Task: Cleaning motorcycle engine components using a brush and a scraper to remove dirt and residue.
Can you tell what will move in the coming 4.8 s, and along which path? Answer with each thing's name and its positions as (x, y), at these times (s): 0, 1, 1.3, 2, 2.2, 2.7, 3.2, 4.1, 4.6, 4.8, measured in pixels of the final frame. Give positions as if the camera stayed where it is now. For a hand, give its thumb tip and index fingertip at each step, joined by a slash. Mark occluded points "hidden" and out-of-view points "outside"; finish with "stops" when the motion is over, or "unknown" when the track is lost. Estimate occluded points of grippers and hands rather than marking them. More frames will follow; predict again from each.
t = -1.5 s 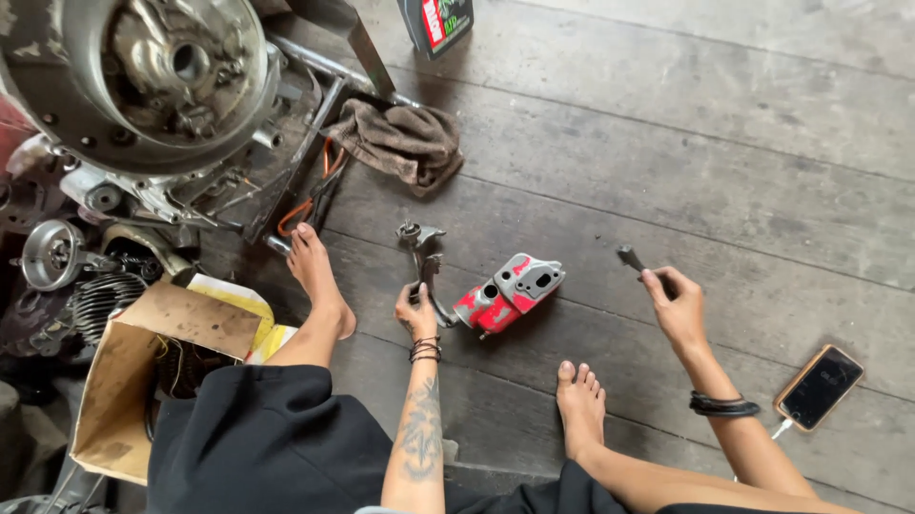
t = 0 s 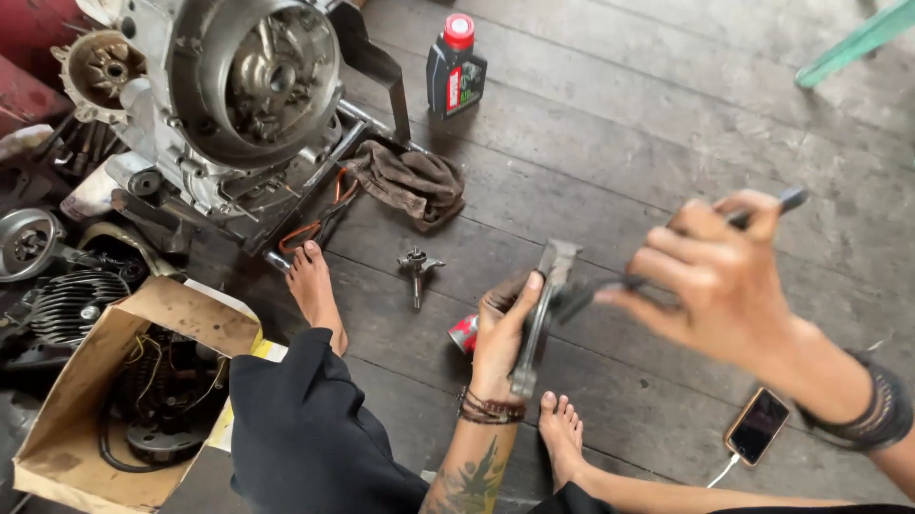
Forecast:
dark gray wire brush: (672, 264) (678, 263) (677, 265) (734, 243) (728, 251) (676, 273) (635, 310) (704, 246) (740, 205) (746, 212)
curved metal brake shoe: (540, 317) (539, 327) (537, 328) (556, 329) (555, 332) (537, 317) (503, 295) (543, 306) (592, 291) (609, 299)
left hand: (540, 284)/(552, 280) (535, 302)/(534, 294) (535, 301)/(539, 292) (554, 313)/(555, 298) (550, 304)/(557, 295) (536, 288)/(543, 291) (503, 287)/(467, 262) (529, 279)/(540, 260) (574, 265)/(606, 253) (584, 264)/(616, 214)
right hand: (582, 323)/(629, 304) (592, 318)/(638, 309) (595, 311)/(636, 297) (625, 258)/(688, 265) (626, 270)/(679, 274) (610, 283)/(651, 276) (583, 334)/(630, 324) (660, 262)/(691, 263) (660, 244)/(710, 228) (667, 263)/(714, 237)

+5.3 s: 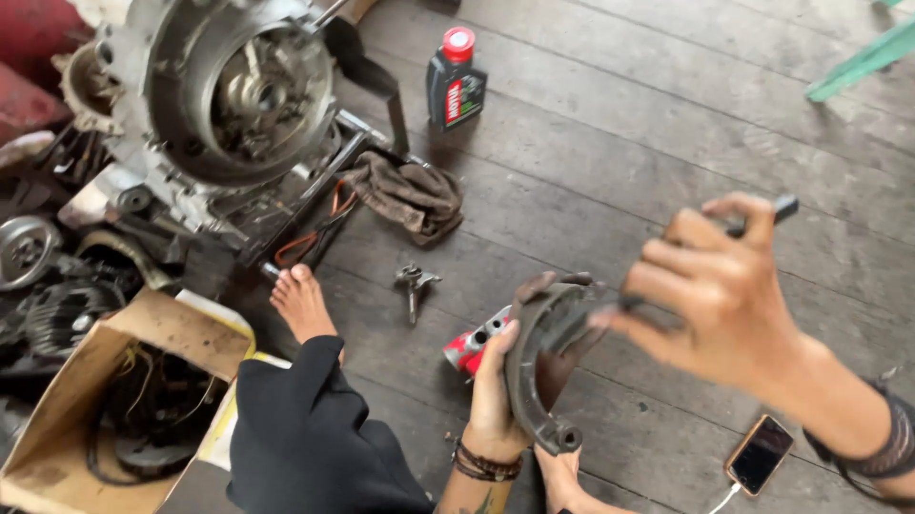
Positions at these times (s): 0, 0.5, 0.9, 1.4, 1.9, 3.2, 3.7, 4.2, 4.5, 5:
dark gray wire brush: (665, 278) (648, 294) (626, 325) (597, 340) (605, 323) (616, 349) (591, 373) (630, 345) (617, 347) (560, 381)
curved metal brake shoe: (525, 360) (501, 368) (502, 374) (499, 369) (498, 373) (455, 343) (443, 347) (436, 346) (433, 348) (478, 359)
left hand: (514, 323)/(552, 283) (498, 329)/(532, 305) (495, 326)/(534, 306) (499, 327)/(532, 308) (500, 326)/(530, 303) (491, 375)/(465, 303) (480, 369)/(450, 310) (471, 372)/(432, 305) (461, 370)/(412, 292) (461, 329)/(476, 296)
right hand: (586, 323)/(630, 300) (566, 318)/(615, 306) (554, 356)/(607, 343) (541, 372)/(584, 353) (543, 376)/(579, 352) (552, 390)/(595, 374) (549, 398)/(579, 385) (572, 359)/(616, 348) (571, 387)/(604, 363) (527, 404)/(512, 365)

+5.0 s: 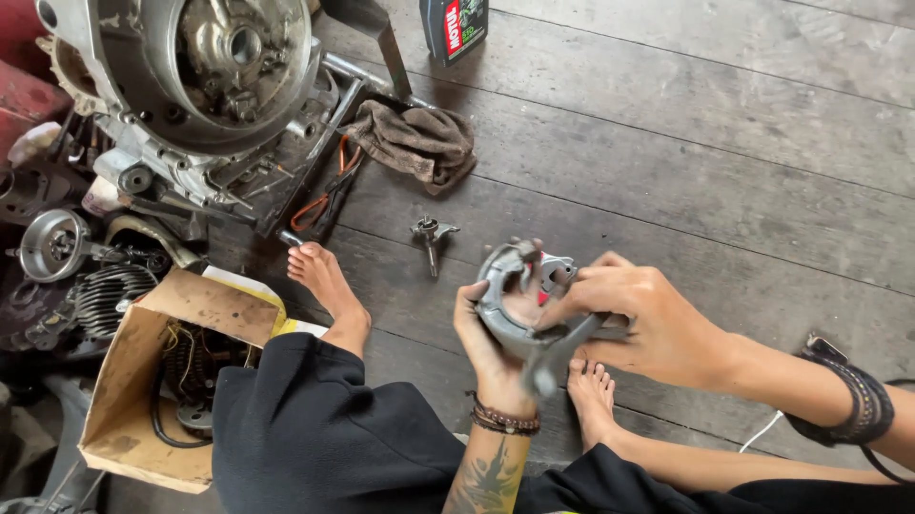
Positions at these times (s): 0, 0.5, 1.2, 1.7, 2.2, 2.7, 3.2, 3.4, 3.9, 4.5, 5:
dark gray wire brush: (586, 328) (638, 302) (774, 201) (781, 210) (738, 212) (685, 214) (687, 209) (684, 219) (644, 219) (638, 250) (650, 234)
curved metal brake shoe: (497, 311) (557, 295) (534, 321) (557, 307) (568, 296) (546, 296) (540, 293) (535, 293) (522, 286) (523, 298) (527, 307)
left hand: (478, 281)/(492, 245) (525, 265)/(572, 251) (566, 345)/(525, 224) (603, 333)/(552, 236) (610, 323)/(565, 233) (597, 324)/(555, 228) (578, 316)/(543, 221) (575, 313)/(541, 224) (563, 310)/(525, 220) (537, 283)/(526, 219) (515, 266)/(550, 225)
right hand: (551, 355)/(533, 316) (568, 314)/(567, 294) (656, 245)/(720, 211) (631, 240)/(727, 239) (623, 232)/(691, 237) (613, 257)/(655, 218) (601, 248)/(640, 221) (588, 228)/(659, 231) (586, 238)/(621, 220) (579, 276)/(623, 261) (572, 257)/(623, 240)

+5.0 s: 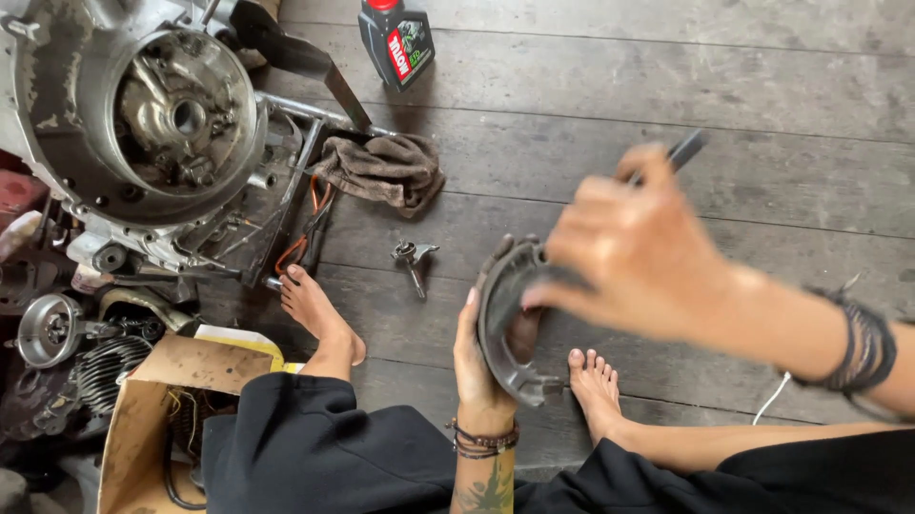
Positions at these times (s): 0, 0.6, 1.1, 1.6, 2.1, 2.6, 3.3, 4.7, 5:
dark gray wire brush: (593, 236) (608, 216) (576, 273) (579, 314) (583, 310) (600, 268) (611, 322) (589, 342) (585, 342)
curved metal brake shoe: (493, 323) (491, 319) (477, 314) (478, 316) (481, 316) (478, 316) (472, 309) (438, 270) (437, 268)
left hand: (473, 286)/(503, 238) (476, 289)/(507, 245) (461, 289)/(480, 236) (452, 280)/(477, 239) (456, 279)/(474, 239) (452, 292)/(464, 241) (449, 285)/(465, 235) (447, 290)/(429, 266) (429, 293)/(421, 269)
right hand: (522, 270)/(571, 244) (523, 290)/(561, 258) (523, 314)/(567, 302) (531, 327)/(576, 325) (531, 311)/(576, 305) (543, 290)/(589, 288) (561, 360)/(613, 341) (579, 336)/(571, 330) (573, 336)/(566, 329)

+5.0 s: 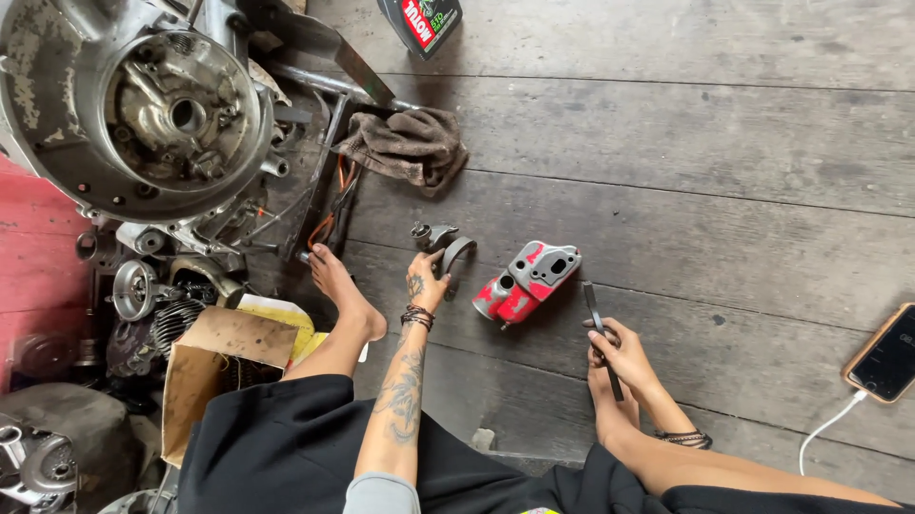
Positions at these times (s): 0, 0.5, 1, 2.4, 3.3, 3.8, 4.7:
dark gray wire brush: (602, 340) (604, 344) (624, 344) (558, 348) (612, 314) (598, 334) (581, 344)
curved metal brake shoe: (455, 251) (465, 272) stops
toothed sector gear with shaft: (432, 237) (431, 239) (428, 238) (414, 401) (435, 431) (392, 408) (470, 350)
left hand: (448, 275)/(442, 250) (459, 274)/(457, 261) (450, 232)/(417, 239) (510, 369)/(435, 344) (489, 413)/(472, 357) (497, 451)/(424, 327) (546, 387)/(428, 337)
right hand: (590, 332)/(584, 324) (591, 335)/(585, 328) (614, 336)/(608, 328) (521, 346)/(566, 363) (547, 373)/(583, 339) (535, 391)/(567, 361) (521, 371)/(577, 378)

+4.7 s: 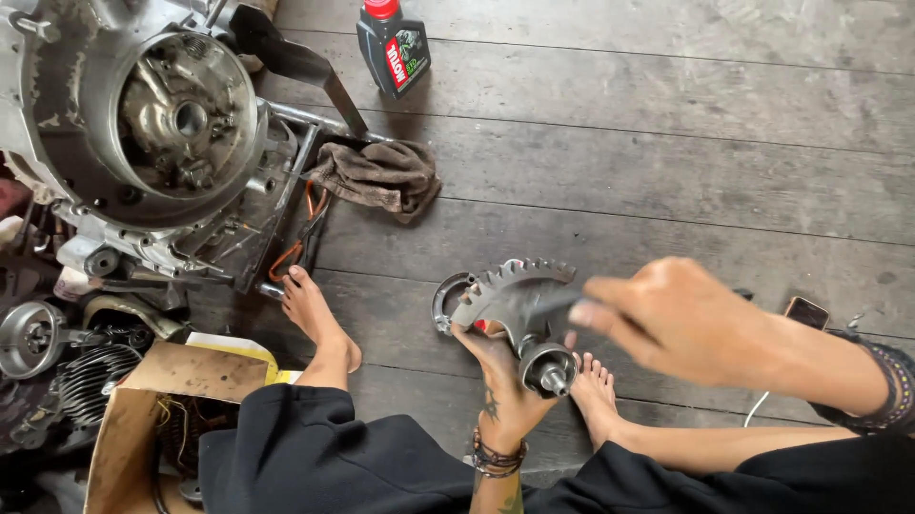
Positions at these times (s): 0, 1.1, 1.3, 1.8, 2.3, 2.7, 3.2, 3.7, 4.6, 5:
dark gray wire brush: (629, 301) (631, 296) (656, 248) (662, 314) (624, 319) (656, 234) (657, 257) (669, 319) (653, 301) (655, 292)
toothed sector gear with shaft: (526, 321) (551, 356) (539, 356) (526, 358) (546, 368) (584, 311) (550, 352) (550, 353) (565, 354) (559, 338)
left hand: (576, 365)/(459, 329) (575, 359)/(520, 316) (571, 356)/(501, 306) (573, 357)/(487, 317) (549, 331)/(600, 363) (509, 330)/(583, 318) (589, 343)/(581, 364) (582, 341)/(560, 364) (612, 369)/(594, 346) (601, 343)/(550, 304)
right hand: (578, 333)/(625, 335) (593, 294)/(643, 321) (640, 251)/(636, 272) (635, 316)/(640, 329) (589, 386)/(559, 324) (613, 281)/(603, 283) (611, 323)/(604, 257) (615, 327)/(602, 320) (601, 324)/(589, 317) (601, 316)/(588, 310)

